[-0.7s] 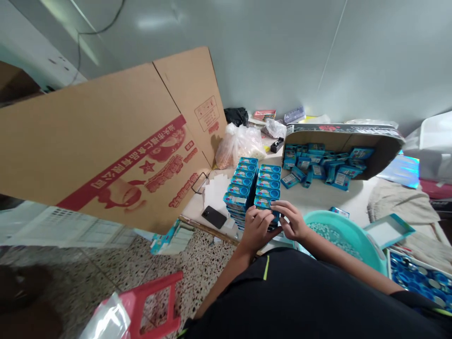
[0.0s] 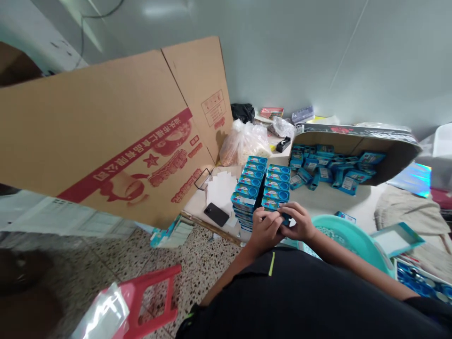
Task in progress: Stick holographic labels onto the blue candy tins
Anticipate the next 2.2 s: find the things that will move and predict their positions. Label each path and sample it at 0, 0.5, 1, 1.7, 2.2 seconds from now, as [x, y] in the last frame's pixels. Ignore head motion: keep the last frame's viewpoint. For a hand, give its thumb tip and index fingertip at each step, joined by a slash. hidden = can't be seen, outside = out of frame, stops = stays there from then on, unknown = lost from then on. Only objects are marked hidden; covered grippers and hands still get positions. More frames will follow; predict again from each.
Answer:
left hand: [285, 225]/[284, 219] [283, 222]/[285, 218] [285, 223]/[282, 217] [294, 227]/[285, 218] [220, 222]/[220, 218]
right hand: [281, 223]/[278, 212] [282, 219]/[277, 211] [282, 225]/[283, 222] [285, 225]/[288, 221] [310, 225]/[305, 212]

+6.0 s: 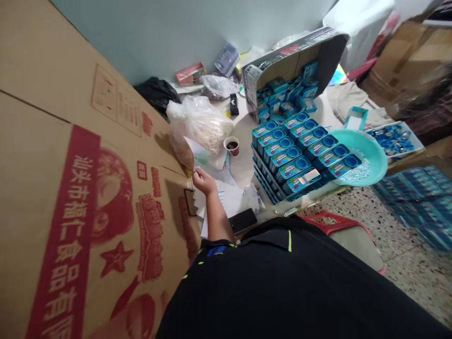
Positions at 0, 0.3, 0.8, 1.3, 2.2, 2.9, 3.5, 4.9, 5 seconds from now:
holographic label sheet: [209, 162] [214, 181] [234, 255] [288, 273] outside [392, 338] outside outside outside

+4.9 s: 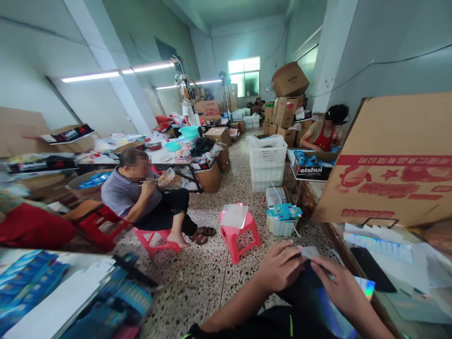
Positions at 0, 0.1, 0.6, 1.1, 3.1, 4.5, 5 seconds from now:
holographic label sheet: [321, 290] [316, 290] [332, 304] [344, 310] outside hidden hidden
left hand: [301, 272]/[303, 261] [302, 277]/[303, 261] [320, 281]/[326, 274] [332, 281]/[335, 275] outside/[443, 235] unknown
right hand: [312, 264]/[305, 262] [313, 263]/[306, 261] [332, 274]/[326, 271] [345, 279]/[335, 276] unknown

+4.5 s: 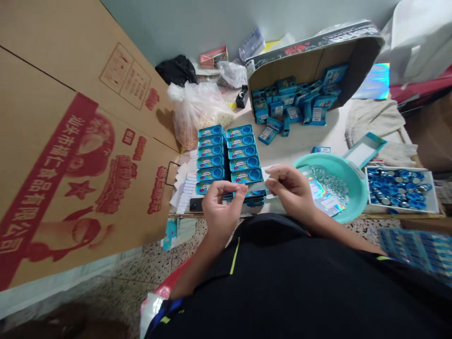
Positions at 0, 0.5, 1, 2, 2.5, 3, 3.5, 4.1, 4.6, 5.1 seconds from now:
holographic label sheet: [321, 196] [321, 196] [321, 196] [313, 191] [311, 192] [351, 197] [355, 243] [361, 263] hidden [356, 307]
left hand: [243, 186]/[235, 188] [248, 185]/[248, 185] [246, 184]/[247, 182] [228, 192]/[214, 193] [220, 204]/[206, 205] [279, 187]/[273, 157] [260, 174]/[269, 160] [268, 189]/[274, 173] [268, 189]/[275, 177] [261, 195]/[258, 179]
right hand: [267, 180]/[264, 175] [269, 180]/[270, 174] [259, 181]/[259, 166] [316, 178]/[322, 177] [308, 171]/[312, 169] [312, 162]/[300, 160] [282, 167]/[270, 164] [285, 176]/[271, 177] [289, 183]/[275, 185] [283, 187]/[269, 189]

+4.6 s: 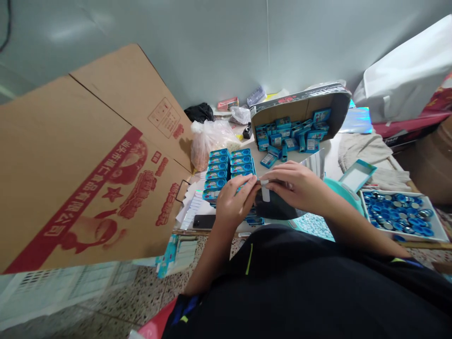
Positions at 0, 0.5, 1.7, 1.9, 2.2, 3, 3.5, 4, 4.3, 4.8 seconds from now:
holographic label sheet: [277, 201] [271, 207] [269, 210] [270, 211] [272, 211] [277, 213] [279, 214] [292, 188] [314, 207] [317, 196]
small holographic label: hidden hidden hidden hidden hidden hidden hidden [266, 210] [250, 187] [248, 183]
left hand: [256, 188]/[258, 178] [251, 193]/[247, 179] [249, 195]/[256, 185] [252, 195]/[258, 188] [256, 189]/[259, 185] [259, 194]/[262, 183] [258, 198]/[265, 189] [261, 212]/[256, 211] [244, 182]/[238, 184] [245, 181]/[242, 185]
right hand: [267, 182]/[259, 184] [265, 185]/[256, 188] [262, 188]/[253, 191] [263, 188]/[255, 190] [267, 187]/[260, 190] [265, 188]/[263, 193] [264, 188]/[261, 194] [301, 165]/[297, 163] [303, 178]/[300, 174] [258, 183]/[252, 183]

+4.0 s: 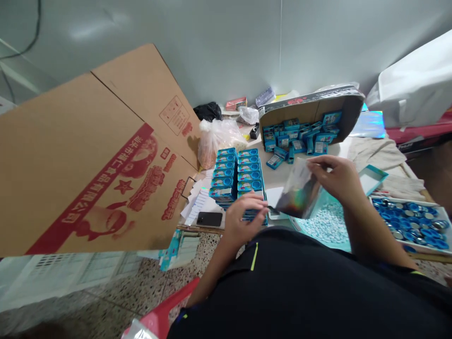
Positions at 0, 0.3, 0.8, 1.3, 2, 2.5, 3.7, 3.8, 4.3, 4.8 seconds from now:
holographic label sheet: [299, 189] [320, 210] [325, 198] [325, 198] [325, 198] [325, 198] [322, 203] stops
small holographic label: [273, 209] [257, 186] [256, 182] [260, 184] [256, 183] [256, 184] [257, 179] stops
left hand: [268, 211]/[263, 210] [251, 180]/[245, 182] [252, 179]/[249, 183] [249, 177]/[246, 181] [249, 180]/[248, 186] [248, 183]/[247, 181] [239, 197]/[238, 203] [238, 197]/[238, 204] [240, 200]/[242, 205] [241, 200]/[242, 206]
right hand: [310, 166]/[306, 165] [311, 179]/[308, 175] [265, 182]/[260, 182] [270, 166]/[258, 181] [262, 181]/[258, 177] [260, 180]/[258, 176] [307, 189]/[308, 184] [307, 189]/[306, 185] [309, 192]/[307, 193] [307, 194]/[303, 189]

